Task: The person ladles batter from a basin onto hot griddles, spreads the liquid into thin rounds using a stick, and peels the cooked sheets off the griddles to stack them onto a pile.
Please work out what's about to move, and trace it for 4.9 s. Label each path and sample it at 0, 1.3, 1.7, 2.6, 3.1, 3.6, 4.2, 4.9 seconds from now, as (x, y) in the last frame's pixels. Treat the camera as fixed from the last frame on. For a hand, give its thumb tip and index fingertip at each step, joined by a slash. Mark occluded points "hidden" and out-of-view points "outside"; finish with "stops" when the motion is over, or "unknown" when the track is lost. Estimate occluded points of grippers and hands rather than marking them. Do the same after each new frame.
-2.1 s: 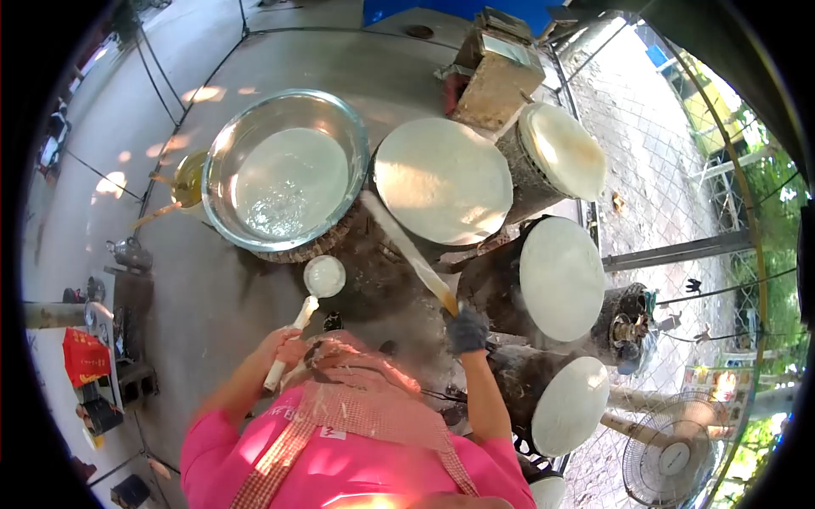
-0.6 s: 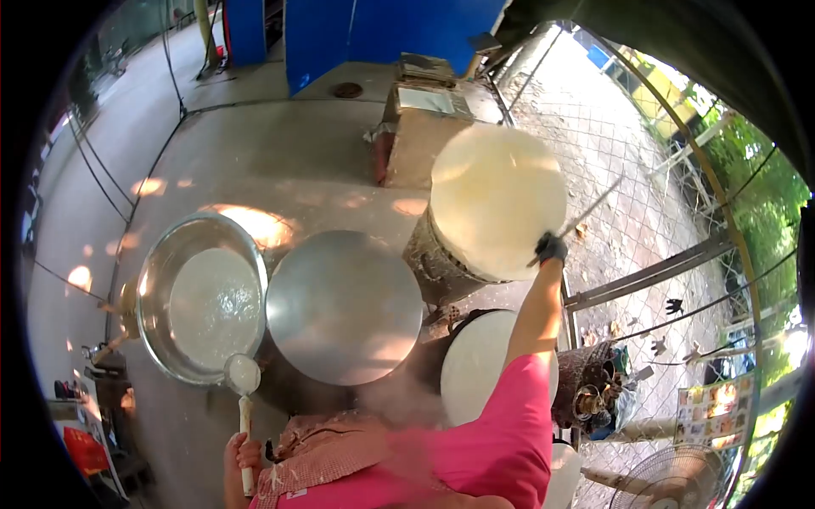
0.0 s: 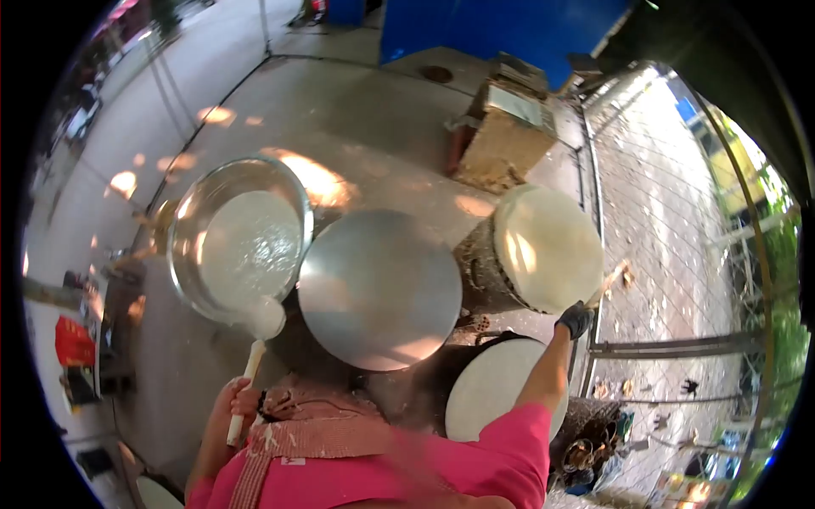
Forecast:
metal ladle with pale handle: (253, 360) (197, 297) (193, 286) (110, 261) (249, 343) (357, 292) (355, 257) (252, 280)
long flat spreading stick: (604, 288) (221, 285) (238, 311) (196, 302) (345, 385) (397, 354) (402, 341) (387, 287)
left hand: (242, 382)/(253, 374) (201, 286)/(200, 294) (191, 280)/(190, 290) (110, 273)/(104, 284) (245, 340)/(238, 345) (354, 299)/(369, 277) (338, 257)/(364, 249) (223, 300)/(236, 282)
right hand: (576, 300)/(575, 305) (233, 310)/(243, 310) (251, 347)/(267, 344) (213, 368)/(221, 364) (357, 465)/(366, 470) (377, 404)/(386, 404) (384, 391)/(388, 393) (369, 333)/(380, 339)

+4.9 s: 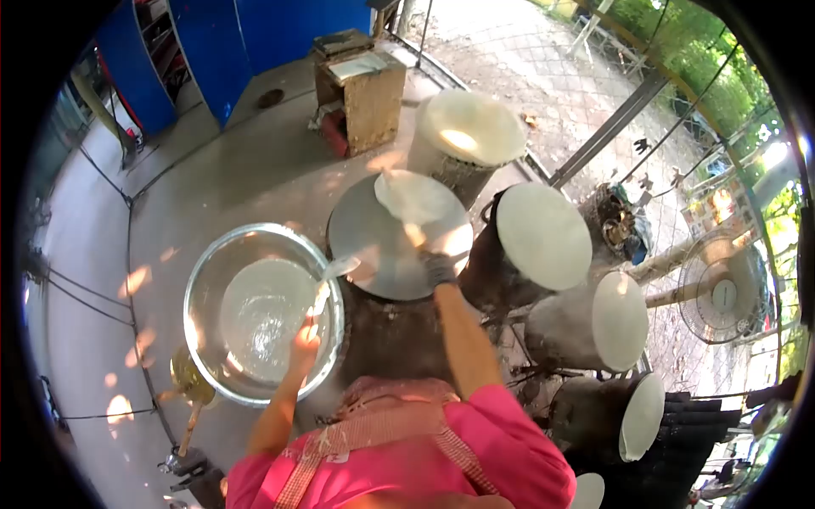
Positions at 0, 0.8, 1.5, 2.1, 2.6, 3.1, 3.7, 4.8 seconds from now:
metal ladle with pale handle: (321, 298) (317, 318) (325, 363) (324, 384) (319, 397) (288, 415) (279, 448) (347, 394)
long flat spreading stick: (407, 221) (434, 219) (404, 238) (389, 208) (381, 239) (443, 289) (378, 312) (425, 289)
left hand: (313, 337)/(309, 314) (319, 361)/(310, 337) (347, 394)/(327, 375) (352, 412)/(332, 395) (351, 426)/(327, 412) (301, 443)/(288, 421) (284, 471)/(288, 450) (348, 423)/(345, 431)
right hand: (425, 260)/(434, 260) (459, 243)/(455, 247) (446, 246)/(449, 249) (437, 214)/(434, 217) (449, 211)/(446, 215) (483, 346)/(484, 339) (414, 344)/(417, 350) (452, 309)/(459, 307)

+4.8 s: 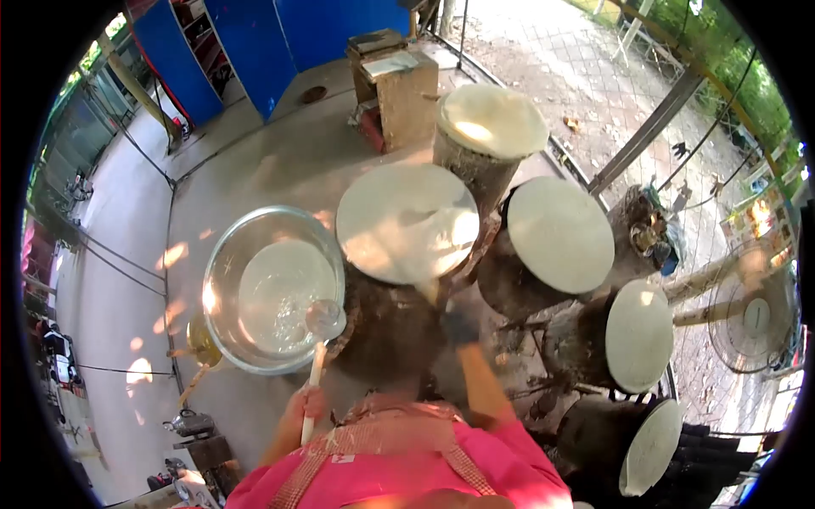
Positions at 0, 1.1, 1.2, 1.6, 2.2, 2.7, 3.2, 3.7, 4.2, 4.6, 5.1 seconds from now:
metal ladle with pale handle: (317, 363) (289, 363) (292, 353) (325, 269) (319, 297) (369, 361) (528, 444) (591, 421) (600, 441) (585, 503) (572, 497)
long flat spreading stick: (425, 277) (467, 244) (472, 215) (445, 251) (394, 274) (523, 312) (627, 457) (653, 434) hidden outside outside
thin round cooked sheet: (651, 447) (651, 447) (651, 447) (651, 447) (651, 447) (651, 447) (651, 447) (650, 448) outside outside outside
left hand: (313, 390)/(308, 397) (288, 381)/(284, 388) (288, 372)/(287, 375) (326, 284)/(324, 291) (325, 312)/(321, 324) (353, 369)/(348, 382) (513, 443)/(522, 452) (584, 418)/(583, 413) (597, 437)/(596, 433) (583, 496)/(583, 498) (567, 495)/(563, 494)
right hand: (451, 300)/(459, 300) (473, 274)/(471, 273) (481, 256)/(481, 258) (479, 289)/(486, 291) (432, 344)/(439, 337) (512, 365)/(513, 366) (595, 499)/(596, 501) (650, 472)/(651, 468) outside outside outside

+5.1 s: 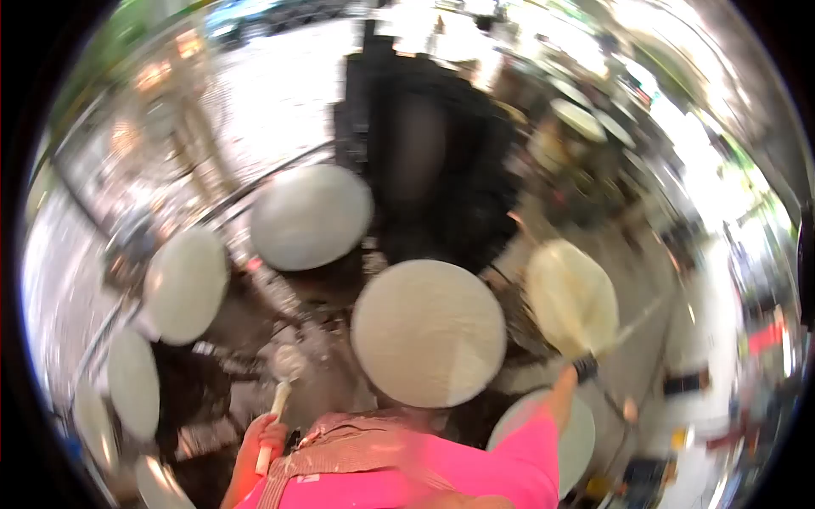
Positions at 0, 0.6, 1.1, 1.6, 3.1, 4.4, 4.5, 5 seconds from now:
metal ladle with pale handle: (278, 405) outside outside outside (210, 499) (241, 200) (230, 230) (217, 250)
long flat spreading stick: (627, 331) (207, 387) outside outside (252, 460) (306, 194) (322, 199) (314, 218)
left hand: (272, 415)/(263, 429) outside outside outside (215, 503)/outside (233, 220)/(235, 199) (223, 253)/(224, 231) (207, 279)/(211, 258)
right hand: (583, 348)/(583, 355) (255, 379)/(258, 376) outside outside (298, 451)/(301, 442) (326, 226)/(334, 228) (330, 227)/(336, 231) (330, 248)/(337, 242)

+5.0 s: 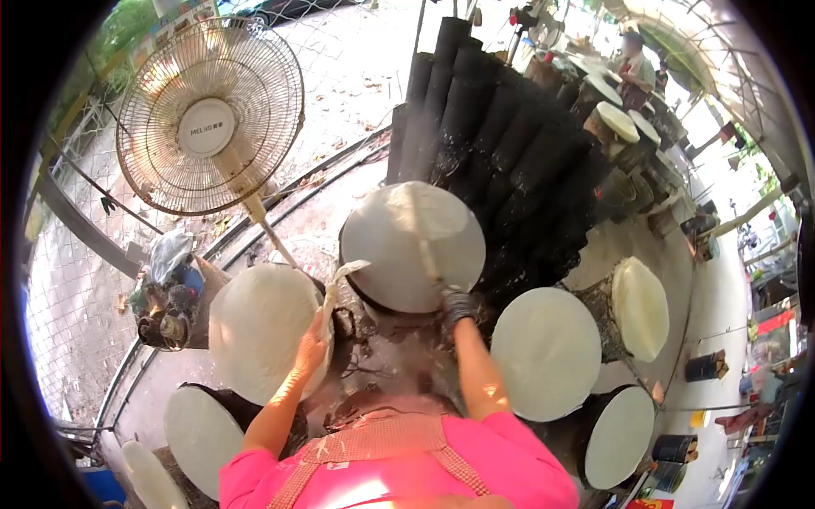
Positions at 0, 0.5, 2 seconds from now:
metal ladle with pale handle: (329, 303) (330, 314) (327, 382)
long flat spreading stick: (425, 248) (427, 244) (397, 257)
left hand: (322, 341)/(320, 313) (334, 352)/(323, 325) (341, 409)/(340, 410)
right hand: (451, 282)/(454, 274) (474, 274)/(469, 271) (463, 260)/(454, 258)

